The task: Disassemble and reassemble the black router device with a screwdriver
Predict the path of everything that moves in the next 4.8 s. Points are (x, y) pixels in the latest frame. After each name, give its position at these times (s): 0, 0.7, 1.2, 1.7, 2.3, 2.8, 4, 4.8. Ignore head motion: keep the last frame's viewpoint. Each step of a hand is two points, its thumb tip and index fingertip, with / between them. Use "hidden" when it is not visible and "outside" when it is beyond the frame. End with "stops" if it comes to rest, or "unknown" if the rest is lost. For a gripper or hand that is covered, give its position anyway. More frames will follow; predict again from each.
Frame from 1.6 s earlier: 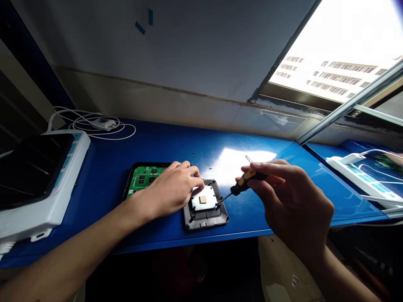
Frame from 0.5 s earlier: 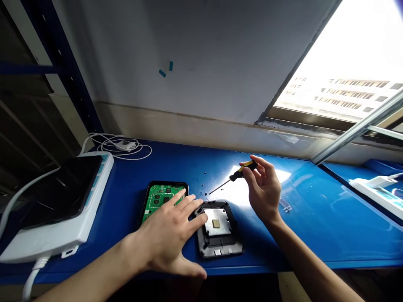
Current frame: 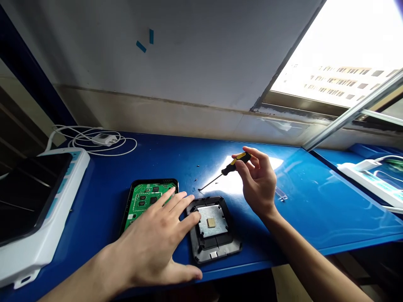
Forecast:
black and yellow screwdriver: (228, 169) (224, 183) (223, 183) (224, 184) (224, 184) (225, 184) (227, 185) (229, 185)
small black screw: (200, 190) (202, 223) stops
left hand: (202, 277)/(201, 216) (199, 255)/(194, 223) (197, 249)/(194, 223) (195, 247)/(194, 223) (197, 248)/(194, 223) (197, 247)/(194, 223) (196, 252)/(201, 228) (197, 249)/(202, 227)
right hand: (237, 162)/(244, 149) (233, 170)/(231, 159) (233, 170)/(232, 160) (235, 170)/(233, 160) (235, 171)/(233, 160) (235, 170)/(234, 160) (238, 171)/(237, 162) (240, 170)/(239, 162)

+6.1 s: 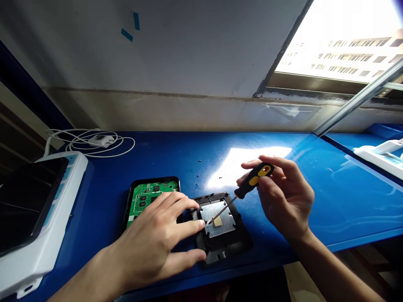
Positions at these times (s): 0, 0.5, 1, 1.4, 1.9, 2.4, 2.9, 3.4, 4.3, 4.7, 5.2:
black and yellow screwdriver: (243, 189) (242, 190) (242, 189) (243, 189) (246, 189) (244, 188) (240, 187) (229, 191) (228, 204) (227, 204) (224, 206)
small black screw: (208, 223) (207, 224) (207, 222) (208, 222) (211, 219) (209, 219) (209, 220) (212, 225) (204, 237) stops
left hand: (202, 248)/(206, 228) (201, 246)/(206, 225) (200, 243)/(203, 229) (199, 245)/(209, 231) (200, 242)/(209, 227) (198, 236)/(209, 227) (199, 236)/(208, 228) (200, 239)/(205, 230) stops
right hand: (260, 178)/(261, 159) (257, 179)/(259, 161) (256, 178)/(261, 160) (256, 178)/(261, 160) (262, 177)/(266, 160) (259, 178)/(263, 161) (258, 177)/(257, 153) (230, 187)/(227, 159) (238, 195)/(228, 172) (222, 206)/(222, 178) (226, 204)/(214, 171)

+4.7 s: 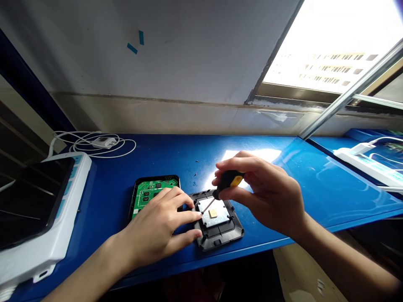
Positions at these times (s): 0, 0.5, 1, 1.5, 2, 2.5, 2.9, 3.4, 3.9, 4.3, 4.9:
black and yellow screwdriver: (220, 190) (218, 190) (216, 190) (216, 189) (216, 190) (216, 193) (214, 193) (211, 195) (213, 193) (213, 193) (211, 196)
small black screw: (202, 214) (201, 214) (201, 212) (201, 210) (201, 209) (201, 210) (198, 210) (197, 210) (197, 210) (199, 208) (198, 207)
right hand: (217, 193)/(216, 169) (220, 190)/(210, 164) (222, 188)/(214, 165) (229, 181)/(212, 161) (223, 187)/(211, 160) (213, 201)/(208, 170) (217, 200)/(208, 172) (212, 204)/(205, 182) (217, 195)/(208, 180) (225, 194)/(200, 164) (221, 203)/(208, 185)

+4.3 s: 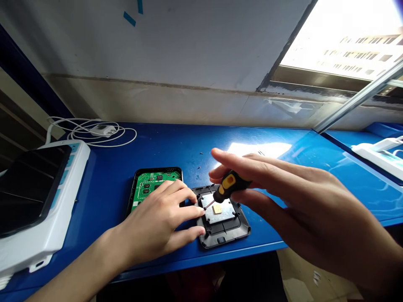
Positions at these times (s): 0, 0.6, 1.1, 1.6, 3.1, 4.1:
right hand: (236, 193)/(209, 156) (231, 203)/(217, 181) (233, 183)/(219, 162) (223, 194)/(217, 172) (214, 200)/(224, 184) (215, 193)/(220, 174)

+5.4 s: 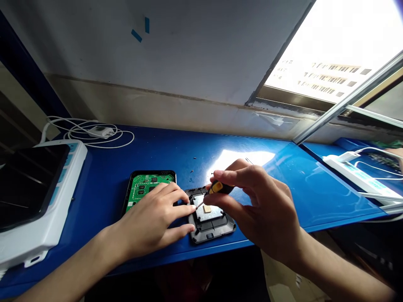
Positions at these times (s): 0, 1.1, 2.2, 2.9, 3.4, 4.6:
black and yellow screwdriver: (213, 190) (210, 189) (213, 183) (227, 162) (226, 162) (238, 170)
green circuit board: (145, 187) (145, 187) (145, 187) (145, 187) (156, 200) (183, 202)
black router shell tray: (145, 190) (145, 190) (145, 190) (145, 190) (157, 202) (185, 204)
small black screw: (196, 208) (196, 207) (196, 208) (205, 202) (205, 202) hidden
left hand: (191, 225)/(196, 213) (191, 223)/(196, 213) (192, 230)/(196, 214) (189, 250)/(204, 206) (154, 215)/(165, 170) (181, 230)/(185, 175)
right hand: (207, 194)/(213, 179) (214, 193)/(213, 176) (208, 189)/(219, 169) (219, 157)/(218, 153) (220, 158)/(222, 155) (216, 196)/(205, 182)

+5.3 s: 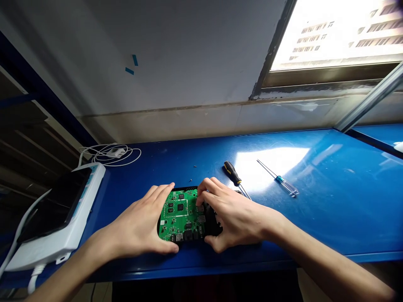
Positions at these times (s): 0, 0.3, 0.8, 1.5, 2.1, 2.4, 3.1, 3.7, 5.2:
green circuit board: (181, 215) (181, 214) (182, 214) (186, 199) (188, 190) (193, 177) (193, 179) (194, 182) (190, 198)
left hand: (174, 244)/(177, 186) (174, 244)/(179, 193) (176, 245)/(176, 190) (180, 242)/(171, 175) (174, 211)/(176, 160) (180, 196)/(180, 150) (183, 198)/(181, 159) (189, 196)/(190, 163) (195, 229)/(181, 156)
right hand: (208, 241)/(199, 209) (208, 237)/(199, 206) (202, 223)/(191, 198) (204, 204)/(201, 178) (206, 198)/(202, 168) (200, 200)/(202, 154) (203, 196)/(204, 154) (198, 198)/(198, 159) (200, 216)/(200, 159)

